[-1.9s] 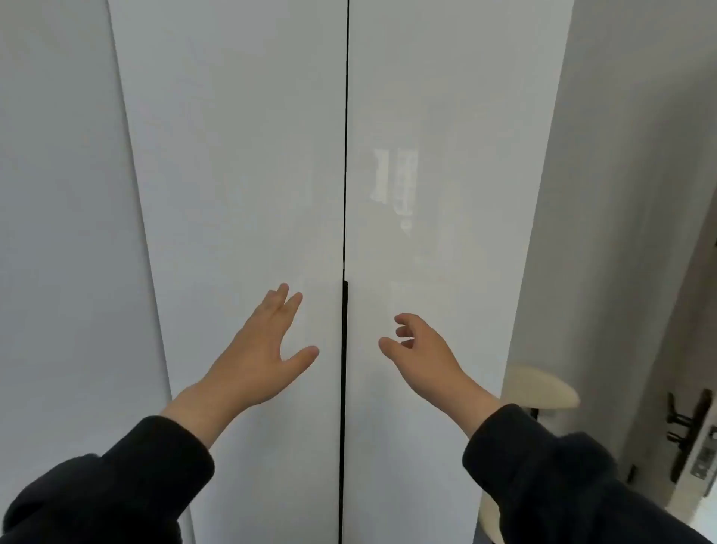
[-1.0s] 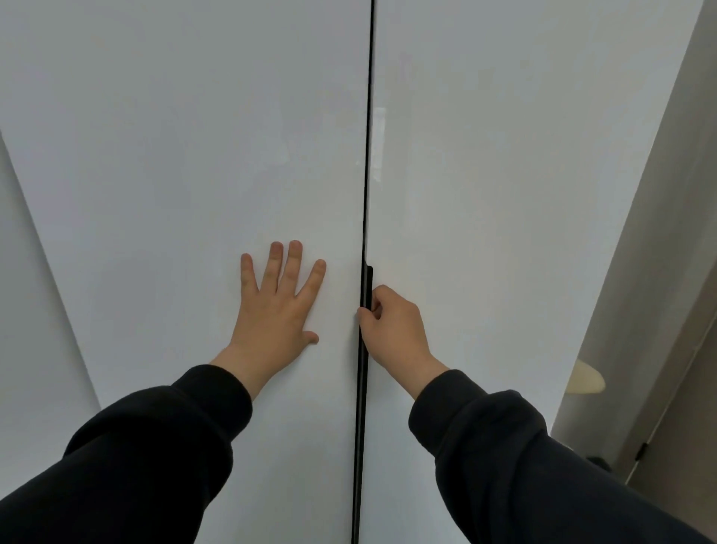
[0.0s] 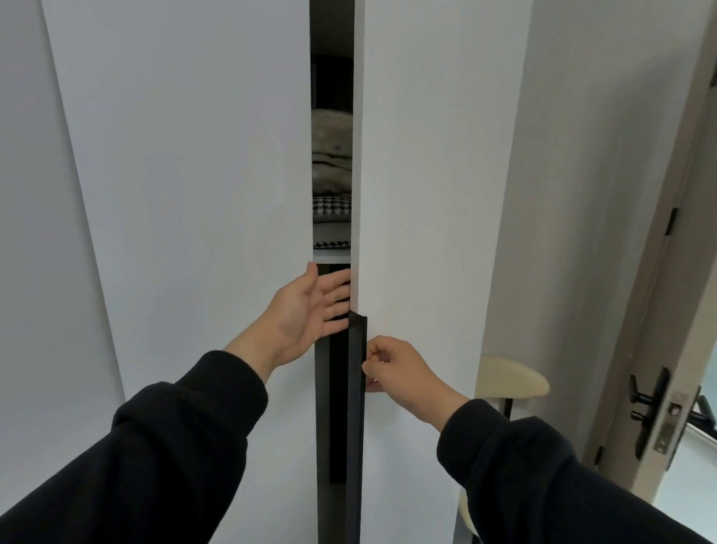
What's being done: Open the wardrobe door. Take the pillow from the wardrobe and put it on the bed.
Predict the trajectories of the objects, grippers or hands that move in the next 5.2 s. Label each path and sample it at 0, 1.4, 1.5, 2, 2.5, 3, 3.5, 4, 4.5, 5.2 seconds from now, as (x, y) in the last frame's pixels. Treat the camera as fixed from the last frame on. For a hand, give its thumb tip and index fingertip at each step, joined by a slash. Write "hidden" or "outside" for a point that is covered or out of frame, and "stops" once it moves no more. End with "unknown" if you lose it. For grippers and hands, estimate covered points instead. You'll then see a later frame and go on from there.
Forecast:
white wardrobe door with black handle: (426, 269) (525, 251) (527, 252) (558, 198) stops
plain white wardrobe door: (207, 269) (207, 269) (207, 269) (207, 269) (207, 269) (207, 269) (218, 177) (203, 198) (102, 161) outside
left hand: (315, 264)/(356, 276) (688, 293)/(705, 321) (680, 290)/(677, 308) (436, 251)/(406, 161) (299, 261)/(297, 204) (299, 279)/(309, 259) (316, 277)/(300, 264) (282, 296)/(275, 291) (161, 336)/(177, 271) outside
right hand: (368, 367)/(366, 369) (709, 431)/(671, 395) (712, 396)/(703, 351) (638, 263)/(670, 174) (396, 241)/(411, 189) (348, 252)/(349, 232) (344, 257)/(347, 236) (333, 269)/(329, 239) (273, 285)/(269, 251) (22, 236)/(20, 176)

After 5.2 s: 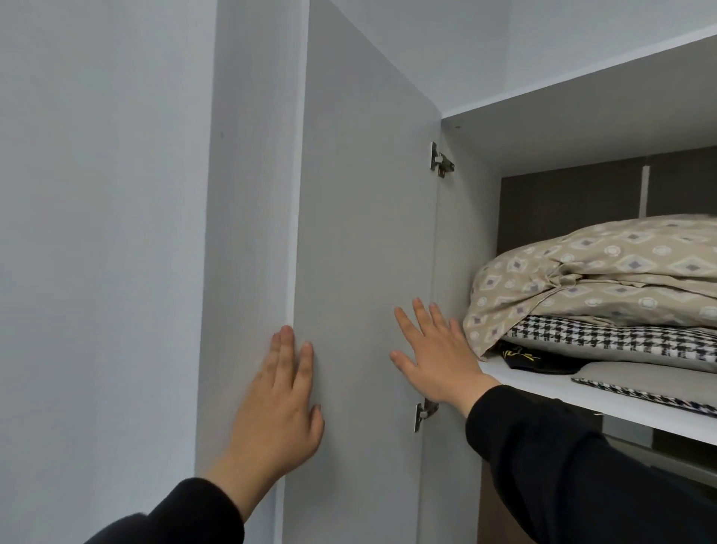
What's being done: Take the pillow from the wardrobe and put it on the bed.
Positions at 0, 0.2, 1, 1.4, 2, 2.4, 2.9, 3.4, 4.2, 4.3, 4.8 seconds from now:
plain white wardrobe door: (361, 292) (363, 285) (373, 252) (373, 252) (373, 252) (373, 252) (373, 252) (373, 252) (373, 252) hidden hidden
beige diamond-patterned pillow: (622, 256) (622, 256) (622, 256) (622, 256) (622, 256) (599, 261) (599, 239) (629, 270) outside outside hidden
left hand: (314, 408)/(303, 349) (309, 411)/(300, 355) (522, 298)/(490, 253) (597, 269)/(567, 229) (520, 253)/(486, 250) (525, 263)/(508, 270) (513, 225)/(504, 225) (513, 228)/(503, 225) (496, 268)/(488, 265) (500, 265)/(493, 263) unknown
right hand: (394, 348)/(399, 305) (397, 350)/(404, 307) (632, 324)/(651, 276) outside (669, 235)/(697, 209) (672, 233)/outside (715, 201)/outside outside unknown

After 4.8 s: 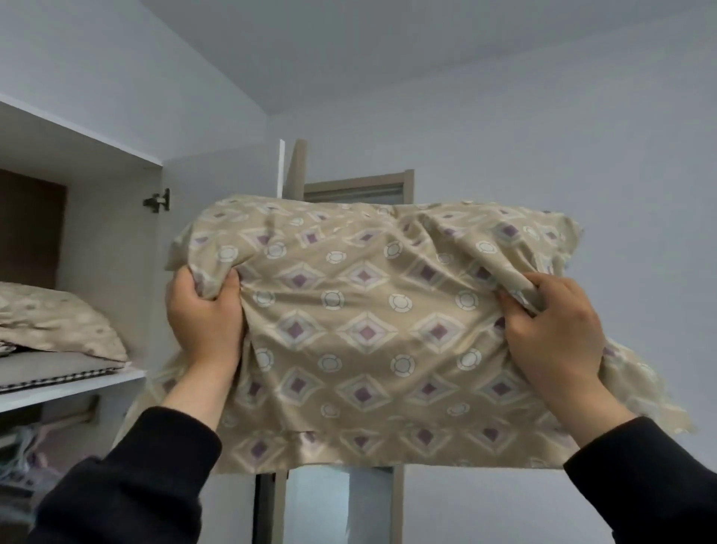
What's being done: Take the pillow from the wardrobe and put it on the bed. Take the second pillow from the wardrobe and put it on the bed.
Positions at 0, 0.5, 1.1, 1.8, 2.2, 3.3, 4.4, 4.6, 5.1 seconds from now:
beige diamond-patterned pillow: (375, 331) outside outside hidden hidden outside hidden hidden hidden
left hand: (232, 274)/(218, 278) (588, 299)/(567, 303) outside outside outside outside (112, 380)/(79, 340) outside outside
right hand: (505, 295)/(512, 280) outside unknown

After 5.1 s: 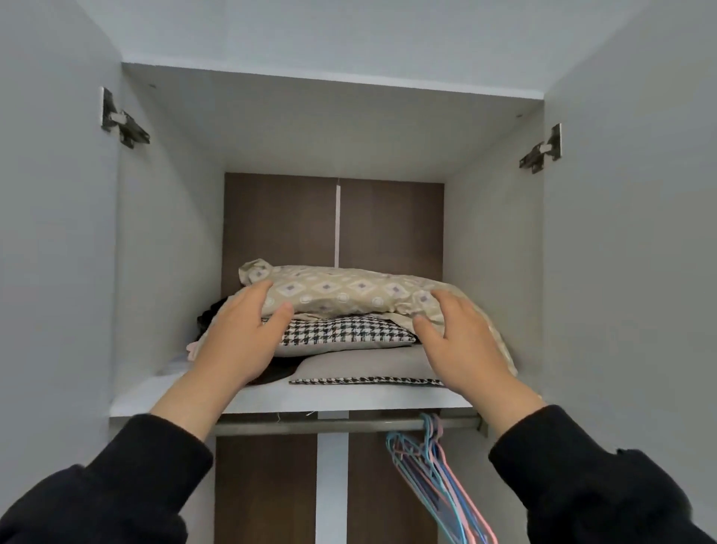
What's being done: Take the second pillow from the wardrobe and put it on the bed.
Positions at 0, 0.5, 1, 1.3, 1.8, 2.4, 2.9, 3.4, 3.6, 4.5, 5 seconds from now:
beige diamond-patterned pillow: (347, 294) (350, 293) (353, 294) (356, 283) (352, 267) (366, 302) hidden hidden hidden hidden hidden
left hand: (287, 301)/(274, 277) (291, 269)/(259, 270) (311, 286)/(293, 281) (294, 257)/(289, 263) (247, 240)/(242, 238) (208, 249)/(208, 257) unknown
right hand: (417, 315)/(430, 289) (426, 286)/(447, 285) (413, 296)/(428, 304) (427, 270)/(434, 278) (442, 239)/(452, 254) (572, 213)/(608, 245) unknown

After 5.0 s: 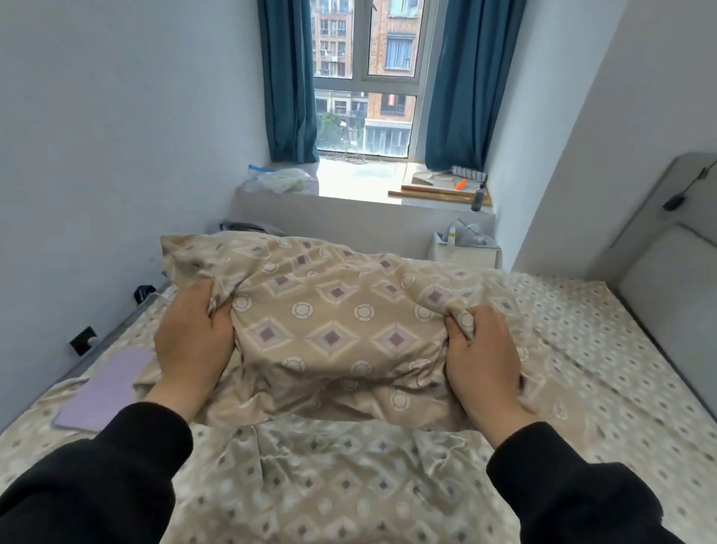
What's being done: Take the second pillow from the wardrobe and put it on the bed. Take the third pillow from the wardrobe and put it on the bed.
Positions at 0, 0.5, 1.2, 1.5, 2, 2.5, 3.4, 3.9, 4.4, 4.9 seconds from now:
beige diamond-patterned pillow: (342, 334) (339, 409) (339, 426) (346, 431) (346, 431) hidden hidden hidden hidden hidden
left hand: (223, 295)/(221, 298) (274, 376)/(272, 378) (265, 423)/(262, 426) (302, 425)/(297, 396) (314, 413)/(302, 374) outside unknown
right hand: (452, 316)/(461, 328) (419, 400)/(425, 405) (405, 460)/(422, 454) (397, 457)/(424, 425) (409, 437)/(438, 406) unknown

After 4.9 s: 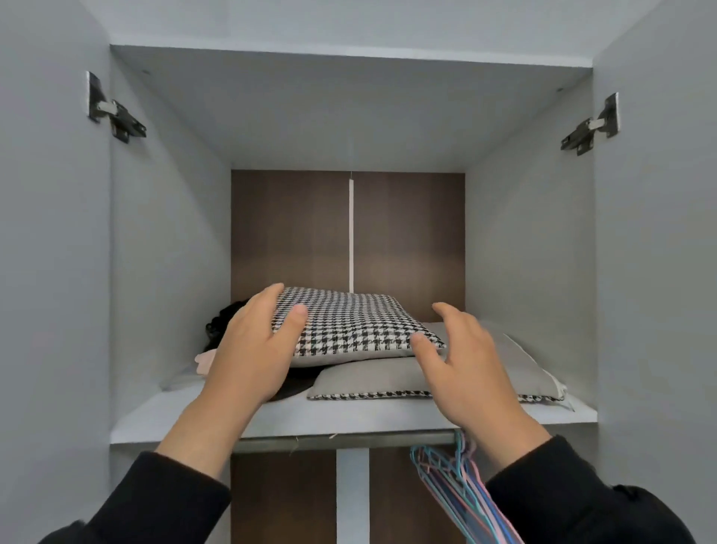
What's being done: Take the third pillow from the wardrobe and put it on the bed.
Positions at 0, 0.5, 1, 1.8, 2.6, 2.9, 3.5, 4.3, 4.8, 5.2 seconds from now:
black-and-white houndstooth cushion: (342, 325) (342, 325) (330, 331) (354, 321) (554, 462) hidden hidden hidden hidden hidden
left hand: (298, 303)/(281, 278) (290, 287)/(265, 282) (294, 315)/(265, 323) (296, 292)/(265, 299) (302, 358)/(234, 382) (325, 369)/(253, 375) unknown
right hand: (416, 332)/(430, 297) (384, 300)/(403, 291) (381, 314)/(406, 317) (429, 296)/(452, 288) outside unknown

